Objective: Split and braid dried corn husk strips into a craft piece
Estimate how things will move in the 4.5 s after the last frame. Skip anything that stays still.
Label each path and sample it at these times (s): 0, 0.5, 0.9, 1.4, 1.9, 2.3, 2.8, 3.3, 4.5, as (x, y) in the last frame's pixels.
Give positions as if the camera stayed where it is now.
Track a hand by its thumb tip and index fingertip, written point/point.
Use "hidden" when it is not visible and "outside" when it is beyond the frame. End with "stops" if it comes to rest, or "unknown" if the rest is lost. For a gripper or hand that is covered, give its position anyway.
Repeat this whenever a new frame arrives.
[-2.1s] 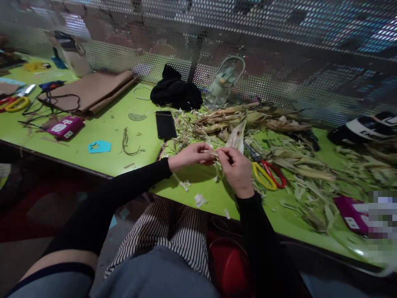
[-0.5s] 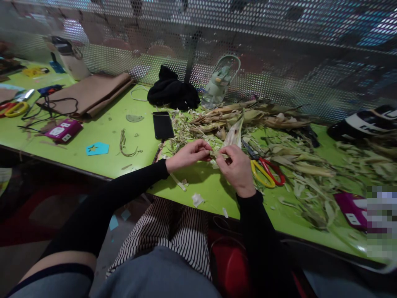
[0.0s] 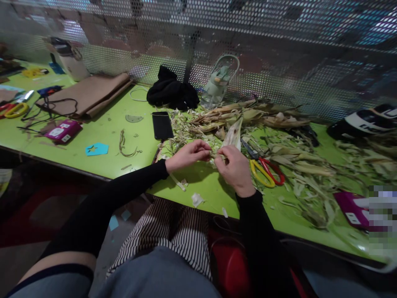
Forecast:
braided corn husk strip: (213, 155) (213, 154) (213, 151) (211, 151) (211, 149) (210, 149) (213, 151) (213, 150) (212, 147)
left hand: (211, 153)/(209, 151) (211, 152)/(209, 150) (211, 151)/(208, 148) (212, 153)/(208, 149) (214, 153)/(207, 147) (214, 150)/(207, 147) (214, 152)/(207, 148) (215, 153)/(207, 150) (213, 142)/(209, 145)
right hand: (217, 155)/(218, 159) (214, 152)/(215, 156) (216, 149)/(217, 154) (214, 150)/(214, 153) stops

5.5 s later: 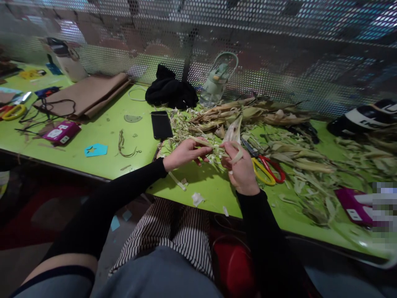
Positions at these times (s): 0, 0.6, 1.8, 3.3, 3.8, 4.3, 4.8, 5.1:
braided corn husk strip: (215, 148) (215, 149) (216, 154) (217, 156) (215, 158) (216, 154) stops
left hand: (214, 149)/(213, 152) (216, 156)/(216, 152) (217, 150)/(211, 149) (213, 157)/(213, 153) (213, 157)/(210, 163) (214, 153)/(211, 157) (214, 154)/(211, 161) (210, 155)/(207, 160)
right hand: (224, 141)/(222, 149) (220, 142)/(220, 149) (220, 143)/(220, 151) (221, 146)/(218, 148) (217, 151)/(215, 154) (223, 145)/(219, 149) unknown

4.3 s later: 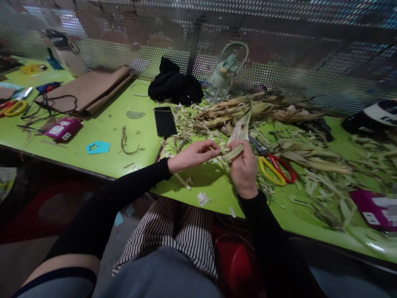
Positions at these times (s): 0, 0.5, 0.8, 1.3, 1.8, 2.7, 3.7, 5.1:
braided corn husk strip: (224, 153) (225, 153) (222, 153) (220, 149) (217, 149) stops
left hand: (222, 152)/(218, 156) (222, 153)/(218, 160) (217, 153)/(214, 158) (216, 148)/(213, 155) (216, 146)/(210, 152) unknown

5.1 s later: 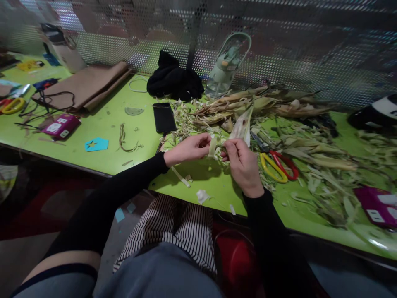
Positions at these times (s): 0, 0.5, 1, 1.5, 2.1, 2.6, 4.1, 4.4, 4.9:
left hand: (216, 149)/(213, 148) (225, 146)/(216, 151) (220, 145)/(215, 152) (216, 147)/(214, 143) (219, 155)/(216, 154) (219, 157)/(216, 154) (227, 148)/(208, 152) (224, 148)/(207, 152) (217, 145)/(215, 147)
right hand: (224, 141)/(222, 148) (216, 149)/(217, 143) (221, 144)/(222, 145) (218, 146)/(219, 145) (220, 140)/(222, 149) (222, 140)/(228, 151) (216, 148)/(218, 147) (218, 148)/(221, 147) (222, 144)/(227, 147)

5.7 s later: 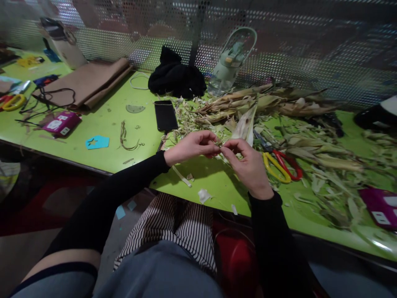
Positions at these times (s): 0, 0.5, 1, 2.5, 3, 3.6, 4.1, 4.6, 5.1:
braided corn husk strip: (220, 147) (219, 147) (218, 150) (224, 143) (226, 148) (228, 149) (223, 147) stops
left hand: (222, 147)/(218, 145) (219, 148)/(215, 151) (215, 147)/(218, 149) (221, 143)/(220, 147) (226, 147)/(225, 154) (224, 146)/(224, 148) (224, 142)/(223, 139) (222, 142)/(219, 139) (222, 142)/(217, 143)
right hand: (221, 148)/(222, 150) (219, 149)/(222, 150) (218, 154)/(220, 159) (225, 143)/(222, 143) (230, 143)/(229, 150) (230, 139)/(231, 146) (213, 149)/(216, 146) (221, 144)/(220, 152) (225, 147)/(225, 159)

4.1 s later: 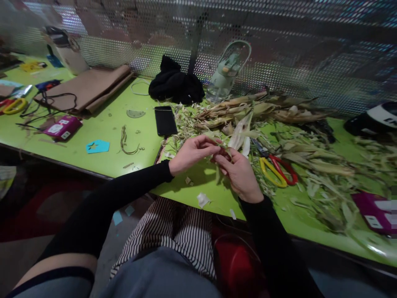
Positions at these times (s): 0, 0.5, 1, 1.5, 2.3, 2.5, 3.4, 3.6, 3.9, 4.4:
braided corn husk strip: (220, 152) (220, 150) (221, 152) (204, 148) (221, 149) (226, 150) (223, 155) (217, 149) (220, 145) (214, 149)
left hand: (222, 148)/(220, 144) (219, 148)/(217, 144) (219, 147)/(215, 149) (209, 138)/(207, 139) (217, 149)/(214, 146) (223, 157)/(219, 153) (224, 159)/(215, 160) (216, 144)/(211, 148) (214, 144)/(210, 148) (216, 153)/(211, 155)
right hand: (211, 154)/(213, 151) (219, 149)/(218, 157) (222, 152)/(223, 164) (209, 156)/(205, 150) (226, 150)/(219, 152) (233, 144)/(227, 151) (224, 147)/(226, 148) (219, 149)/(222, 150) (222, 151)/(225, 151) (216, 154)/(212, 149)

